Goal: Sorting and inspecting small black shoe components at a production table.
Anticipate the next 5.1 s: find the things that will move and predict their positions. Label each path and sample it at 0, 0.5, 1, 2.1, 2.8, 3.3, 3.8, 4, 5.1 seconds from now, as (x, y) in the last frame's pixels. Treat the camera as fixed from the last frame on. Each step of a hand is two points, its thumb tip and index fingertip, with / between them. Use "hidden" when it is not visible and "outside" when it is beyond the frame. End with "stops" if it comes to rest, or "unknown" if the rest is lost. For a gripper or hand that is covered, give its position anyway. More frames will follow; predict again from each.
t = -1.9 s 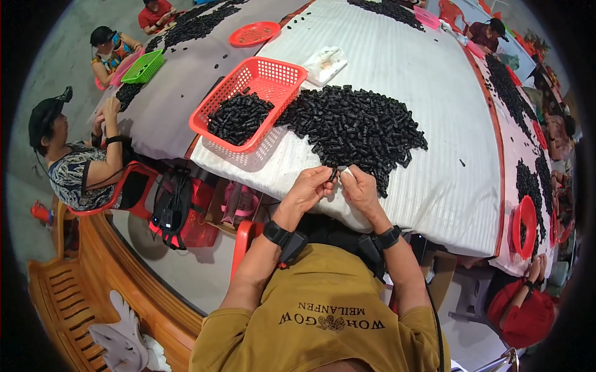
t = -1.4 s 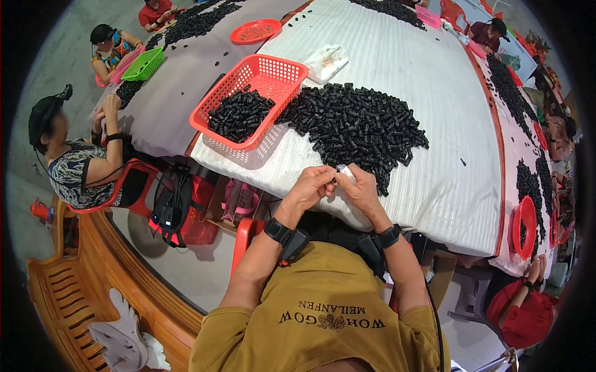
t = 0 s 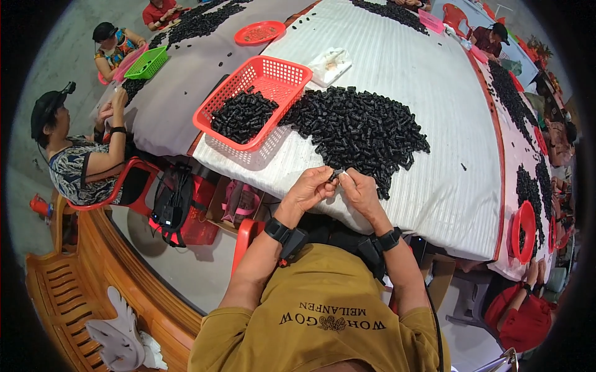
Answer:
small black plastic piece: hidden hidden hidden hidden hidden hidden (317, 148) (329, 164) (335, 177)
left hand: (330, 169)/(334, 175) (332, 170)/(334, 175) (330, 168)/(332, 174) (330, 168)/(332, 173) (319, 163)/(322, 170) (302, 140)/(302, 138) (313, 155)/(316, 146) (324, 166)/(328, 158) (331, 173)/(334, 176)

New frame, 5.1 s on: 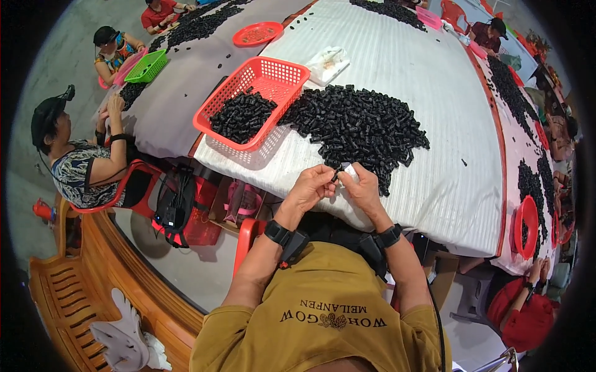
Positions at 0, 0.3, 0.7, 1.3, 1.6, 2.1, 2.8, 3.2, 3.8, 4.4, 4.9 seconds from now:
left hand: (331, 171)/(334, 174) (334, 175)/(337, 178) (331, 169)/(336, 175) (331, 170)/(337, 176) (327, 167)/(332, 174) (327, 167)/(333, 173) (330, 168)/(335, 174) (328, 168)/(333, 174) (329, 167)/(334, 173) (328, 167)/(331, 172) (256, 115)/(256, 114)

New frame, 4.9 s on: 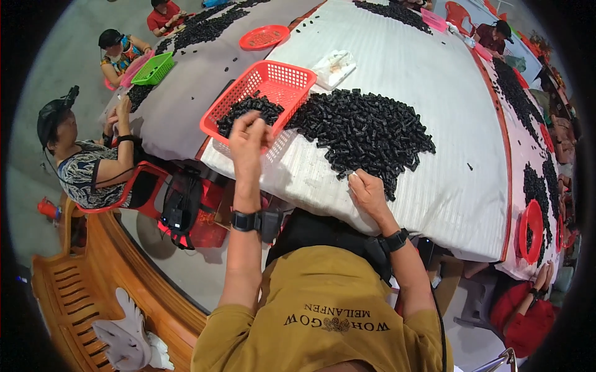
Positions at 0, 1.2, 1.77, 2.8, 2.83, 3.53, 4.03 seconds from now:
left hand: (262, 120)/(262, 119) (335, 175)/(339, 176) stops

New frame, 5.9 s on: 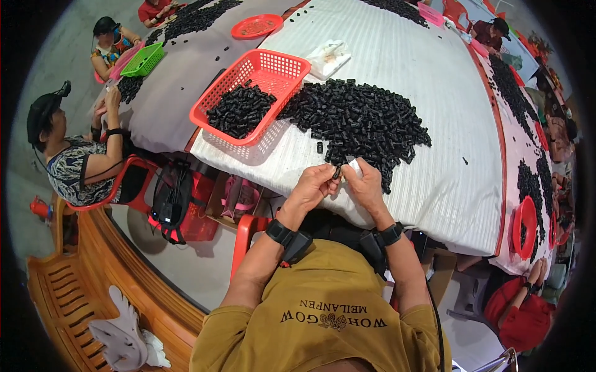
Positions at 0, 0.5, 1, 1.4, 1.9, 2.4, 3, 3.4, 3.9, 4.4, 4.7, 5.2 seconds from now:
small silver blade: (354, 166) (343, 167) (341, 168) (344, 166) (341, 167) (342, 167) (342, 167) (340, 168) (341, 167) (342, 167) (341, 167) (348, 167)
small black plastic piece: (337, 172) (335, 171) (335, 171) (334, 170) (334, 171) (335, 171) (334, 171) (335, 172) (334, 171) (334, 170) (335, 171) (317, 162)
left hand: (333, 167)/(338, 175) (330, 165)/(336, 173) (331, 167)/(335, 173) (330, 166)/(336, 173) (330, 167)/(335, 174) (330, 166)/(336, 173) (330, 167)/(335, 174) (331, 166)/(335, 172) (330, 166)/(335, 173) (330, 166)/(336, 172) (331, 166)/(336, 172) (311, 151)/(316, 158)

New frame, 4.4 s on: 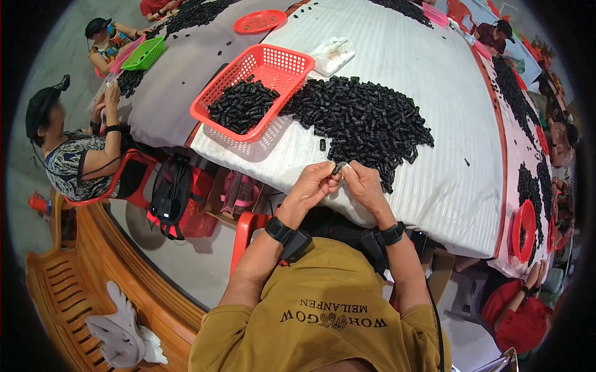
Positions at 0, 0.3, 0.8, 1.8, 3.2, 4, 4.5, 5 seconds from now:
small black plastic piece: (336, 168) (337, 168) (319, 159) hidden hidden hidden hidden hidden
small black plastic piece: (322, 144) (322, 144) (322, 144) (321, 143) (339, 172) (338, 171) stops
left hand: (332, 164)/(338, 170) (333, 164)/(338, 170) (313, 149)/(318, 155) (325, 148)/(316, 144) (336, 166)/(339, 172) (334, 165)/(338, 171) stops

